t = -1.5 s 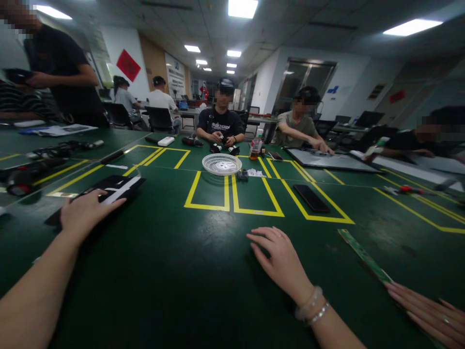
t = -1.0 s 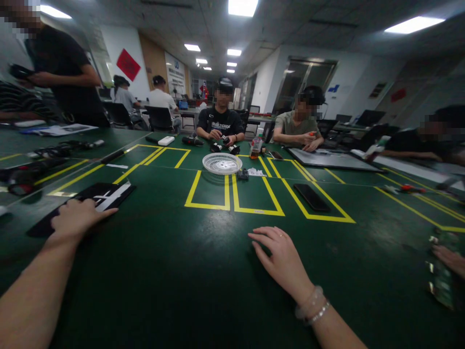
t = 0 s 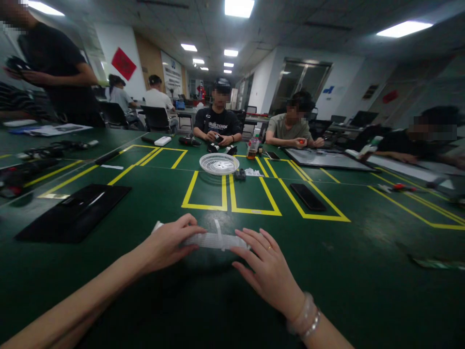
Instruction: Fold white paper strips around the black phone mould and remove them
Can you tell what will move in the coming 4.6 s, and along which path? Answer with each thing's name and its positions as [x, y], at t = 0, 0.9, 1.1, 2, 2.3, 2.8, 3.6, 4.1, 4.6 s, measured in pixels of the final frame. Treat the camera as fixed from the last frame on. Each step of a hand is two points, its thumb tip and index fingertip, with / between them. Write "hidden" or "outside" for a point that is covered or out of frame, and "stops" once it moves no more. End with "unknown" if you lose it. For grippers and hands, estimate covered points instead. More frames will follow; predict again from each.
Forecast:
black glossy phone mould: [78, 211] [78, 210] [98, 204] [218, 250] [216, 248] [215, 249] [96, 197] [82, 209] [82, 210]
white flat strip: [202, 238] [294, 204] [300, 219] [271, 206] [199, 255] [194, 258] [98, 206] [86, 215] [103, 207]
left hand: [192, 243]/[205, 232] [112, 206]/[88, 210] [125, 202]/[103, 194] [211, 288]/[220, 240] [208, 265]/[213, 262] [211, 283]/[221, 246] [126, 200]/[111, 196] [113, 209]/[96, 207] [119, 208]/[113, 212]
right hand: [240, 261]/[231, 248] [297, 218]/[292, 217] [305, 220]/[295, 220] [272, 223]/[270, 210] [241, 263]/[227, 257] [235, 270]/[226, 259] [247, 254]/[235, 244] stops

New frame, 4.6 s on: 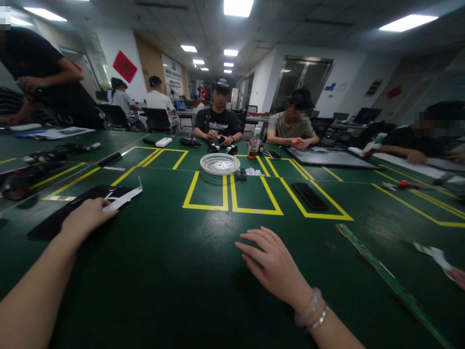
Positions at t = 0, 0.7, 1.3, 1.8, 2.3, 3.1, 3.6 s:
black glossy phone mould: [84, 210] [84, 210] [86, 211] [91, 211] [210, 236] [215, 243] [215, 244]
white flat strip: [105, 208] [202, 247] [294, 209] [299, 213] [296, 203] [198, 254] [199, 254]
left hand: [121, 210]/[115, 213] [195, 252]/[210, 240] [119, 208]/[100, 207] [122, 207]/[99, 199] [203, 262]/[210, 224] [211, 270]/[217, 259] [213, 276]/[221, 235]
right hand: [249, 255]/[236, 246] [238, 260]/[225, 247] [294, 213]/[294, 206] [301, 213]/[297, 209] [293, 215]/[297, 202] [244, 264]/[229, 255] [245, 256]/[233, 242]

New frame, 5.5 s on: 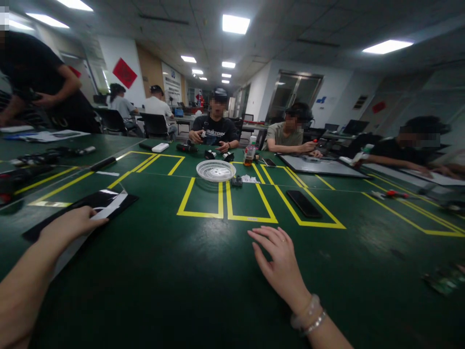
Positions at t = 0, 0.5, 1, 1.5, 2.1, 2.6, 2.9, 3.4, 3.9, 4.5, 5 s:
black glossy phone mould: [84, 213] [84, 213] [84, 213] [85, 216] [204, 245] [209, 256] [207, 256] [208, 256] [198, 242] [90, 213] [75, 218]
white flat strip: [93, 219] [182, 231] [218, 224] [284, 215] [286, 226] [261, 206] [195, 259] [194, 263] [183, 250] [94, 217] hidden
left hand: [107, 216]/[95, 217] [176, 237]/[182, 227] [174, 231]/[176, 210] [111, 216]/[99, 212] [196, 276]/[203, 238] [206, 293]/[214, 253] [198, 272]/[211, 268] [202, 296]/[212, 246] [191, 271]/[201, 236] [122, 210]/[100, 206] unknown
right hand: [257, 245]/[248, 233] [244, 260]/[233, 250] [250, 246]/[249, 240] [286, 226]/[281, 222] [289, 222]/[280, 214] [262, 236]/[259, 222] [237, 270]/[224, 264] [234, 278]/[223, 272] [247, 256]/[236, 243] [251, 252]/[242, 240] [249, 252]/[241, 241]

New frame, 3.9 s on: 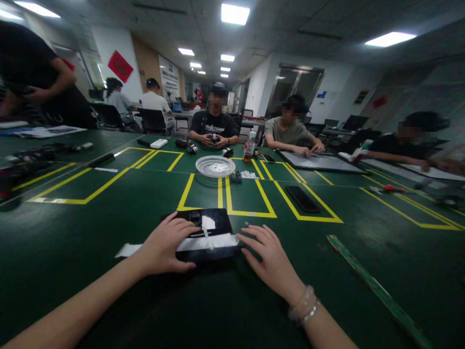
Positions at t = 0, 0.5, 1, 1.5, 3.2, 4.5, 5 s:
black glossy phone mould: [199, 237] [90, 209] [75, 214] [75, 214] [76, 213] [210, 252] [210, 251]
white flat strip: [184, 244] [94, 213] hidden hidden [275, 212] [232, 194] [191, 257]
left hand: [192, 264]/[201, 231] [122, 206]/[99, 202] unknown
right hand: [246, 249]/[236, 237] [250, 246]/[242, 234] [249, 246]/[241, 235] [248, 247]/[240, 236] [277, 220]/[274, 218] [242, 255]/[230, 240] [236, 272]/[225, 264]

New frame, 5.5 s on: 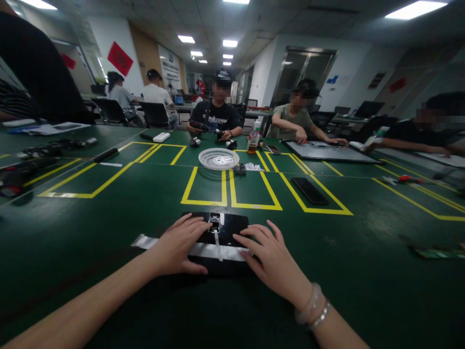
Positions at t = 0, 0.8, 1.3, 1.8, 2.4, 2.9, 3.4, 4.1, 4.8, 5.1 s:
black glossy phone mould: [214, 243] [152, 197] [72, 208] [71, 209] [71, 209] [71, 209] [118, 202] [161, 195] [215, 244] [213, 243]
white flat strip: [195, 249] [145, 208] [78, 213] [126, 225] [198, 243] [213, 234] [280, 208] [284, 211] [263, 185] [191, 252]
left hand: [207, 271]/[214, 226] [166, 214]/[162, 192] [106, 206]/[89, 211] unknown
right hand: [245, 250]/[233, 237] [255, 237]/[246, 226] [255, 237]/[245, 224] [255, 238]/[243, 226] [234, 266]/[224, 245] [242, 250]/[237, 232] [284, 212]/[280, 210] [287, 212]/[283, 209] [256, 234]/[249, 216] [246, 259]/[225, 252]

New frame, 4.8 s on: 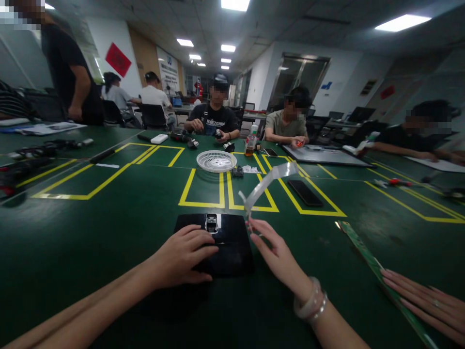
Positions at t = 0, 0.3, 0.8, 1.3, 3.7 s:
black glossy phone mould: [212, 245] [211, 245] [211, 245] [210, 244] [77, 209]
white flat strip: [260, 187] [189, 254] [187, 255] [186, 254] hidden
left hand: [209, 276]/[218, 249] [209, 275]/[215, 262] [215, 287]/[210, 263] [205, 283]/[214, 231] unknown
right hand: [253, 235]/[246, 218] [243, 261]/[223, 254] [235, 266]/[221, 256] [242, 254]/[228, 237] [245, 250]/[234, 232]

